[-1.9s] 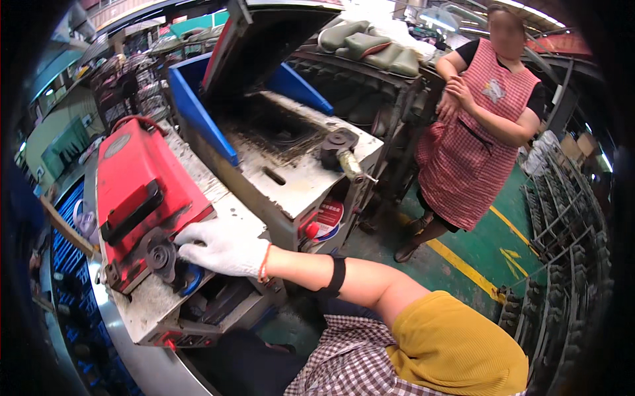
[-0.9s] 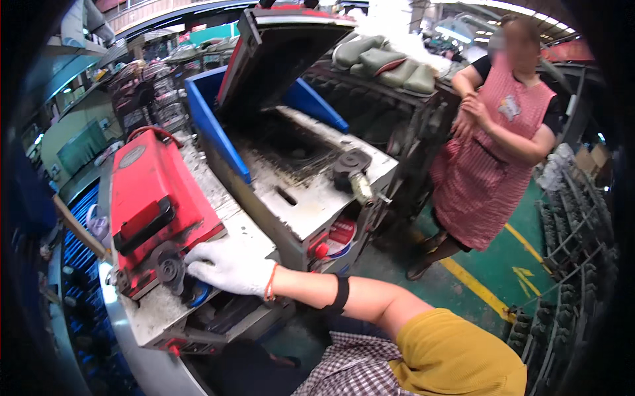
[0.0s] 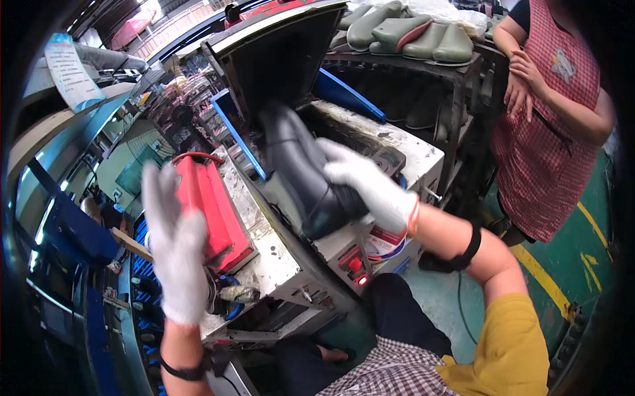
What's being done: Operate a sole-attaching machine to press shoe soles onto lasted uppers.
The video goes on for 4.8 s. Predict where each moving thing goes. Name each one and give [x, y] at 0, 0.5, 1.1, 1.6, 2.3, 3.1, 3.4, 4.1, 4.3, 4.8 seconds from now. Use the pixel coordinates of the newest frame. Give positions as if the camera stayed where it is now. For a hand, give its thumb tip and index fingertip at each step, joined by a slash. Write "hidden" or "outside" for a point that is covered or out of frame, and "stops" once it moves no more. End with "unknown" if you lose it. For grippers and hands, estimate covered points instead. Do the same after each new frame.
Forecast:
red press lid with black handle: [278, 54] [278, 54] [315, 71] [312, 125] stops
cam latch with taped handle: [389, 163] [389, 163] [386, 199] [384, 173] [403, 163] stops
black lasted shoe with olive sole: [308, 173] [304, 133] [314, 139] hidden hidden hidden hidden hidden hidden hidden
left hand: [198, 205]/[162, 166] [241, 12]/[221, 7] [291, 49]/[276, 42] [340, 161]/[333, 139] [228, 227]/[218, 214] [213, 236]/[202, 247] stops
right hand: [327, 169]/[314, 147] [306, 150]/[309, 125] [349, 181]/[345, 161] [406, 202]/[395, 188] [345, 141]/[345, 135] stops

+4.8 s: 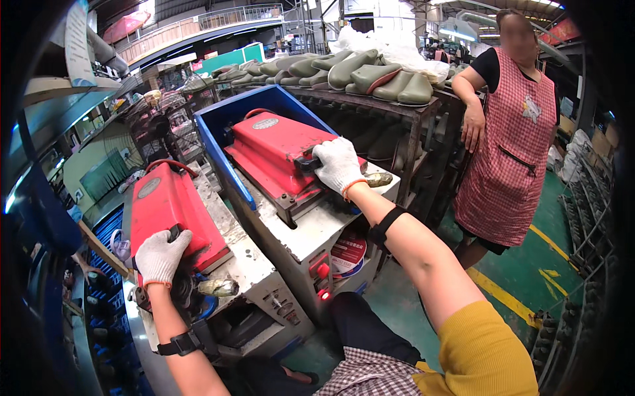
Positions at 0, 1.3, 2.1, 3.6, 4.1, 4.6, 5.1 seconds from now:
cam latch with taped handle: [198, 289] [198, 289] [198, 289] [198, 289] [198, 289] [184, 295] [184, 295]
left hand: [188, 234]/[172, 244] [190, 233]/[173, 244] [186, 234]/[171, 244] [190, 231]/[174, 243] [189, 238]/[184, 251] [183, 241]/[179, 255] [166, 236]/[156, 231]
right hand: [317, 163]/[318, 160] [319, 163]/[319, 160] [316, 163]/[316, 160] [318, 161]/[319, 155] [312, 167]/[305, 156] [191, 317]/[180, 305] [182, 332]/[168, 319]

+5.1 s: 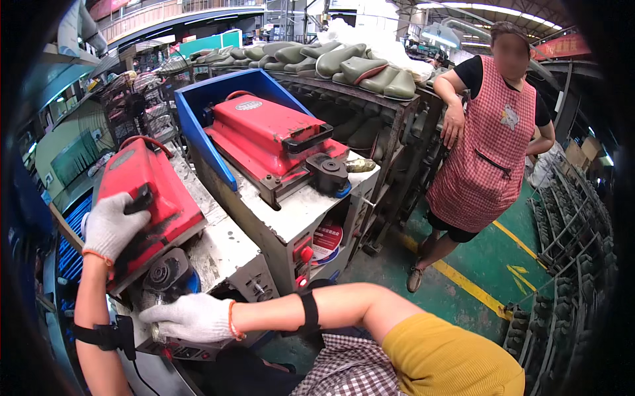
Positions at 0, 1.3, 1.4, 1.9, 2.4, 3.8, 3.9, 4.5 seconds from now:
red press lid with black handle: [149, 203] [117, 122] [117, 122] [117, 122] [117, 122] [117, 122] [112, 116] [129, 195]
black lasted shoe with olive sole: hidden [112, 260] [106, 311] [111, 395] [105, 392] hidden hidden hidden
left hand: [143, 215]/[131, 211] [92, 279]/[98, 260] [92, 337]/[93, 309] [99, 388]/[98, 394] unknown
right hand: [164, 325]/[146, 310] [131, 245]/[124, 238] [126, 314]/[115, 265] [221, 228]/[214, 210] [223, 234]/[215, 219] [129, 215]/[133, 189] [127, 239]/[131, 216] [206, 335]/[197, 331]

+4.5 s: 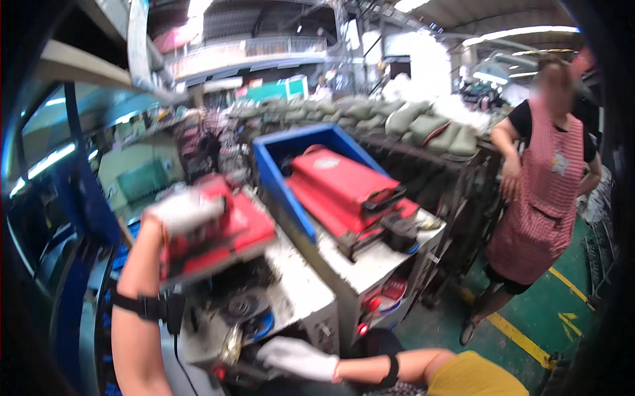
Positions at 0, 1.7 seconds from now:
red press lid with black handle: [213, 228] [237, 240]
left hand: [223, 204]/[210, 228] [386, 222]/[383, 200]
right hand: [269, 359]/[259, 355] [419, 225]/[420, 221]

